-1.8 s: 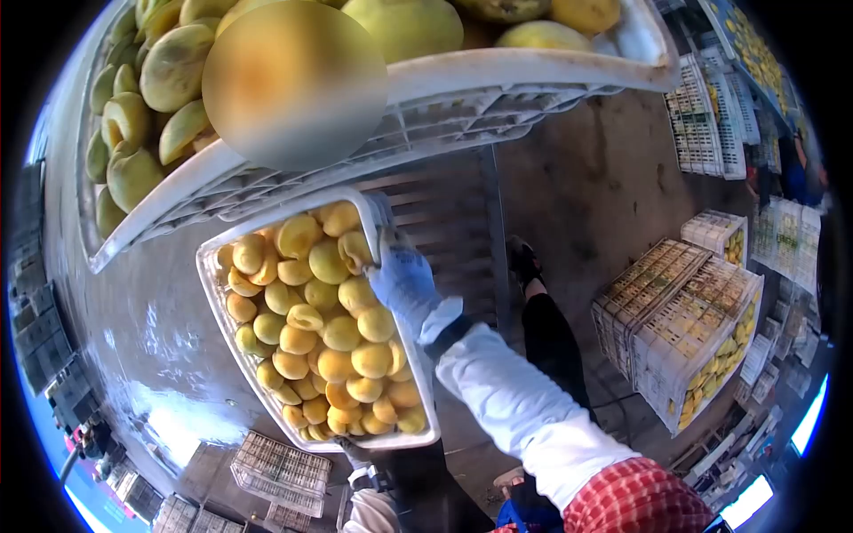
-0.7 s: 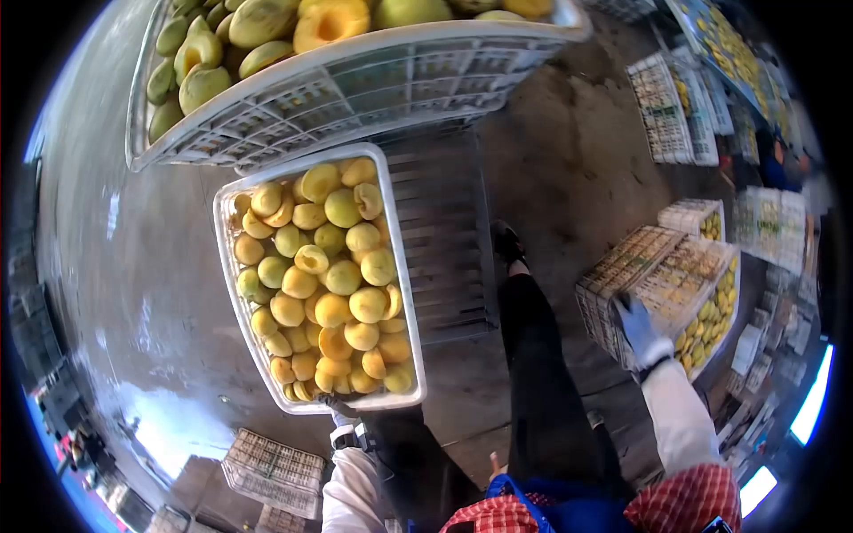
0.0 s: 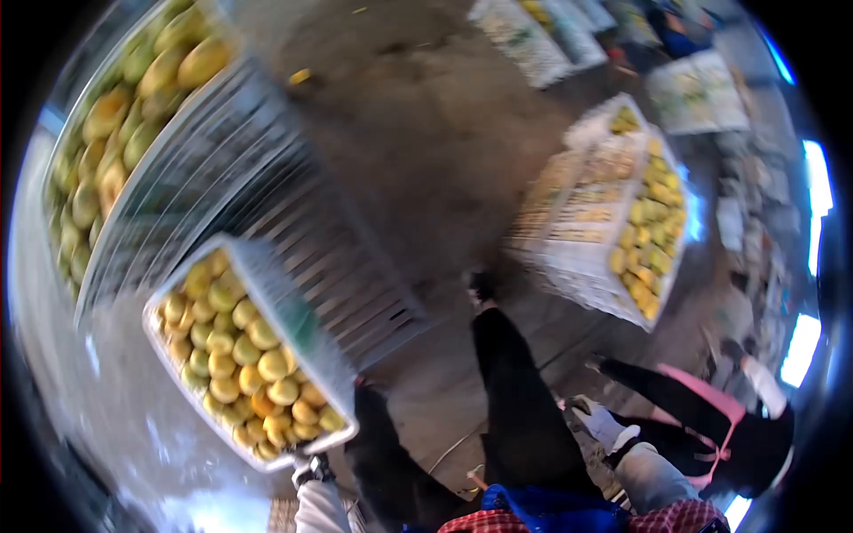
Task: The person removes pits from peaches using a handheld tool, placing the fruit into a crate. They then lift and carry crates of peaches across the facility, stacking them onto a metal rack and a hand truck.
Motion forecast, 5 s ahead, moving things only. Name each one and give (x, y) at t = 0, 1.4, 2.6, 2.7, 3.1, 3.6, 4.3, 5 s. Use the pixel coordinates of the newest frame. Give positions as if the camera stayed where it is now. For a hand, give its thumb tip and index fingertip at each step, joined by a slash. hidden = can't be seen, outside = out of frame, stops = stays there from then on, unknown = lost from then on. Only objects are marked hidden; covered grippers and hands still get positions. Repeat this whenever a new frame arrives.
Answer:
white crate of peach halves: (626, 227) (622, 233) (567, 297) (552, 324) (348, 480) (197, 431) (206, 421) (189, 420)
left hand: (290, 435)/(297, 428) (604, 267)/(599, 265) (509, 370)/(486, 363) (488, 431)/(465, 424) outside outside/(264, 527) outside/(278, 527) outside/(266, 522)
right hand: (571, 412)/(570, 404) (670, 184)/(664, 179) (630, 252)/(620, 248) (627, 248)/(616, 243) (377, 306)/(367, 285) (101, 325)/(105, 301) (149, 340)/(165, 300) (137, 317)/(154, 287)

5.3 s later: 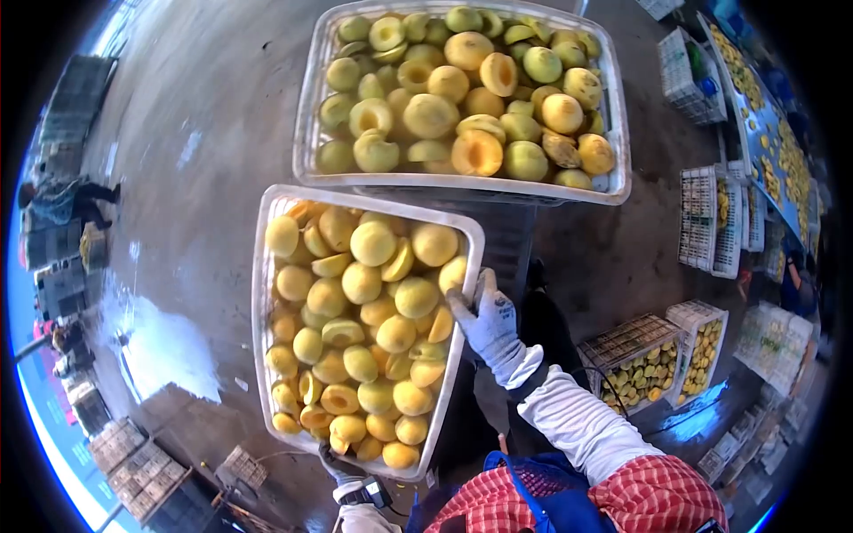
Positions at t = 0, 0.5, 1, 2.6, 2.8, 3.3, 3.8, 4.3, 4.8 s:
white crate of peach halves: (363, 330) (344, 333) (329, 336) hidden hidden hidden (329, 306) stops
yellow peach half: (558, 120) (558, 120) (558, 120) (558, 120) (558, 120) (607, 127) (711, 164) (739, 236) (674, 364)
left hand: (323, 441)/(331, 429) (267, 257)/(264, 257) (249, 252)/(249, 259) unknown
right hand: (451, 295)/(472, 287) (456, 285)/(477, 278) (459, 272)/(475, 263) (587, 168)/(591, 160) (568, 131)/(571, 118) (615, 126)/(602, 127) (703, 179)/(717, 151) (727, 249)/(745, 218) (607, 169)/(607, 161)

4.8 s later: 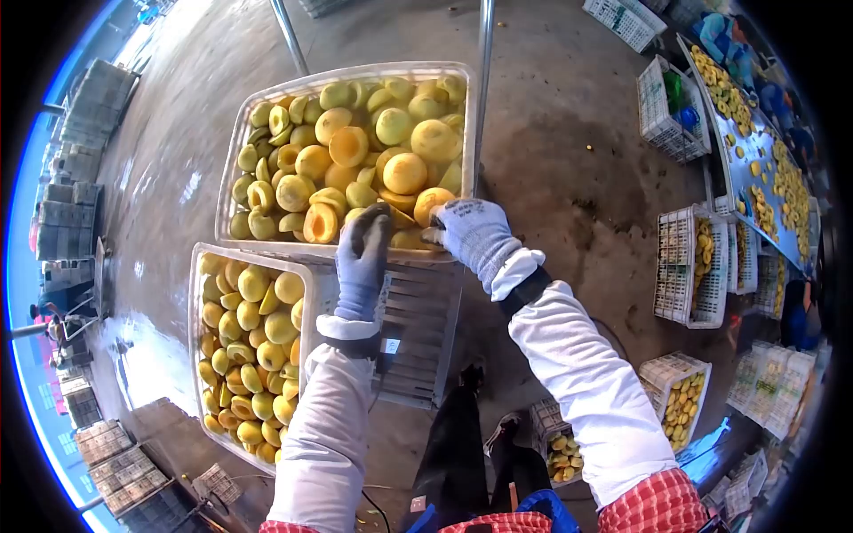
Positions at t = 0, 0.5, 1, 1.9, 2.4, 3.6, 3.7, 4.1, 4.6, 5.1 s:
white crate of peach halves: (560, 446) (560, 446) (560, 446) (602, 457) (565, 430) (512, 472) (478, 482) (375, 404) (395, 348) (383, 343)
yellow peach half: (614, 432) (615, 455) (615, 455) (615, 455) (615, 455) (615, 455) (615, 455) (615, 455) hidden hidden
left hand: (379, 221)/(382, 209) (442, 234)/(437, 235) (532, 402)/(531, 393) (547, 452)/(545, 456) (491, 434)/(488, 430) (475, 474)/(478, 472) (462, 487)/(464, 484) (397, 448)/(405, 448) (408, 442)/(413, 442) (412, 446)/(411, 442)
right hand: (425, 231)/(441, 220) (555, 360)/(563, 347) (532, 485)/(530, 485) (498, 510)/(499, 510) (568, 478)/(575, 473) (634, 436)/(644, 428) (615, 432)/(625, 421) (464, 310)/(469, 293) (478, 297)/(486, 282) (454, 285)/(456, 268)

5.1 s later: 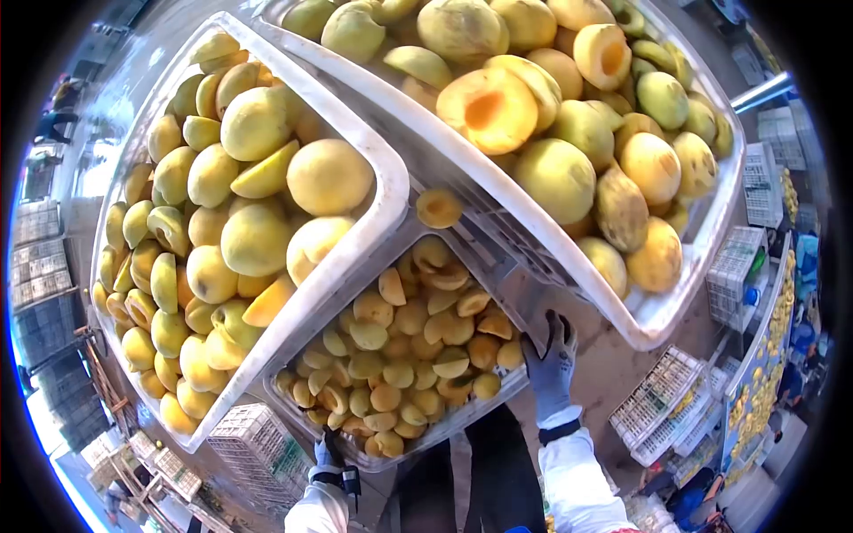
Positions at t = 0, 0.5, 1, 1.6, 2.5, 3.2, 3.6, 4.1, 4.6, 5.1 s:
white crate of peach halves: (400, 349) (389, 362) (404, 352) (402, 353) (408, 342) (402, 328) stops
left hand: (335, 434)/(335, 425) (328, 428)/(327, 424) (330, 430)/(319, 430) (311, 422)/(321, 414) (319, 414)/(301, 412) (468, 411)/(463, 378) (446, 405)/(444, 377) (567, 482)/(579, 472) (597, 491)/(606, 482) (572, 495)/(574, 488)
right hand: (533, 332)/(549, 314) (442, 214)/(446, 205) (496, 395)/(501, 374) (528, 358)/(537, 349) (539, 350)/(544, 338) (532, 472)/(530, 469) (507, 510)/(507, 505) outside/(512, 529) outside outside

